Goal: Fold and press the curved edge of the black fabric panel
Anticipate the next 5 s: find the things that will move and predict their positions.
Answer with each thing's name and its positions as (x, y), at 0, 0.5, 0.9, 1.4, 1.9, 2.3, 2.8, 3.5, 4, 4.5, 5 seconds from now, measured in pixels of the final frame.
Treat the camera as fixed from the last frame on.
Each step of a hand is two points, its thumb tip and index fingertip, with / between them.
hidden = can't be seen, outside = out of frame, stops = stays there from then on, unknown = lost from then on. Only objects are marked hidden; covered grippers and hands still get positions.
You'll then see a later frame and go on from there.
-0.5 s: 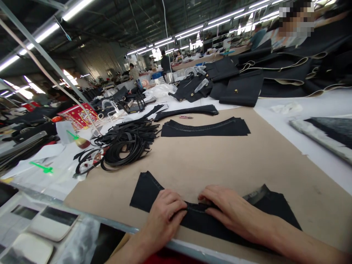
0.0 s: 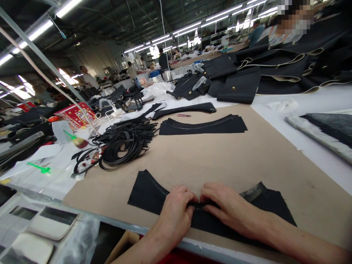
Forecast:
curved black fabric panel: (201, 218) (202, 219) (197, 219) (195, 218) (194, 220) (193, 220) (193, 221) (192, 216) stops
left hand: (189, 206)/(199, 207) (186, 221)/(197, 206) (192, 208)/(202, 202) (196, 228)/(207, 210) (197, 211)/(207, 203) (205, 225)/(215, 211) (212, 214)/(222, 206) (222, 230)/(234, 215) (232, 215)/(243, 214) (239, 217)/(252, 215) (242, 223)/(251, 213)
right hand: (207, 206)/(206, 209) (208, 209)/(208, 213) (212, 208)/(210, 211) (213, 209)/(212, 215) (223, 212)/(222, 217) (223, 213)/(222, 218) (232, 214)/(232, 215) (247, 215)/(246, 221) (250, 216)/(249, 215) (258, 214)/(254, 217) (265, 212)/(258, 216)

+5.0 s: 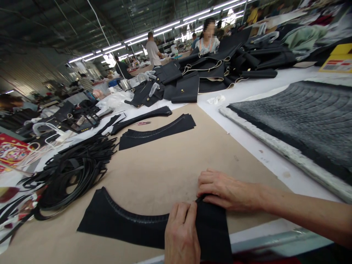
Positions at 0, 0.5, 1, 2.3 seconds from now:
right hand: (204, 198)/(201, 203) (207, 196)/(205, 203) (214, 196)/(207, 204) (231, 196)/(212, 198)

